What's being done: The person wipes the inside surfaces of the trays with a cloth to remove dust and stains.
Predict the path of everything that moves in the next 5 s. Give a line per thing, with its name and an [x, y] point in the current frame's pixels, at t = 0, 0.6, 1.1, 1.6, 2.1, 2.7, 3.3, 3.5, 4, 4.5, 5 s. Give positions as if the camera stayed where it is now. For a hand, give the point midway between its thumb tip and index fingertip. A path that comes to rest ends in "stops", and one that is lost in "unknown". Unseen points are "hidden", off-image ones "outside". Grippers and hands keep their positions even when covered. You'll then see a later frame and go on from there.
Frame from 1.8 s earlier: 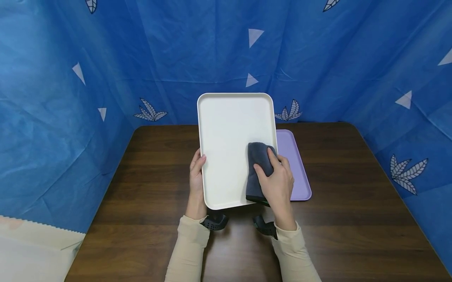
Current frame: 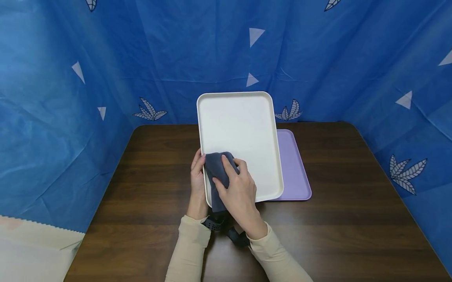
dark gray folded cloth: [222, 179] [241, 177] [259, 174] [260, 175] [250, 180] [233, 185] [222, 189] [225, 189] [242, 187] [260, 186] [260, 186]
right hand: [217, 168] [238, 164] [260, 160] [261, 161] [250, 166] [231, 172] [220, 178] [222, 178] [240, 174] [261, 172] [261, 172]

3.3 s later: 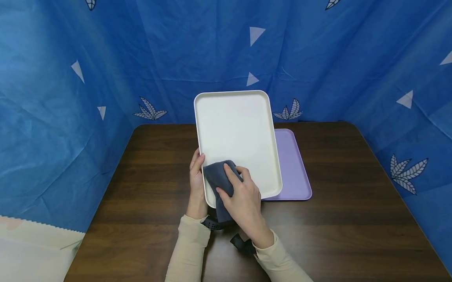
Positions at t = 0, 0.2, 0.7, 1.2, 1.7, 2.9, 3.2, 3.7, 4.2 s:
dark gray folded cloth: [222, 189] [225, 189] [242, 187] [260, 186] [260, 186] [227, 196] [222, 198] [219, 210] [222, 211]
right hand: [220, 178] [222, 178] [240, 174] [261, 172] [261, 172] [225, 183] [219, 185] [212, 195] [218, 196]

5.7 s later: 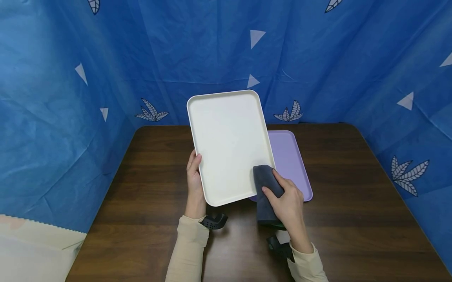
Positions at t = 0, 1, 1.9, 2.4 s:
white rectangular tray: [232, 146] [226, 151] [204, 164] [207, 165]
dark gray folded cloth: [268, 195] [306, 174] [330, 169] [328, 174]
left hand: [199, 150] [192, 151] [173, 160] [177, 161]
right hand: [270, 180] [313, 158] [334, 157] [328, 164]

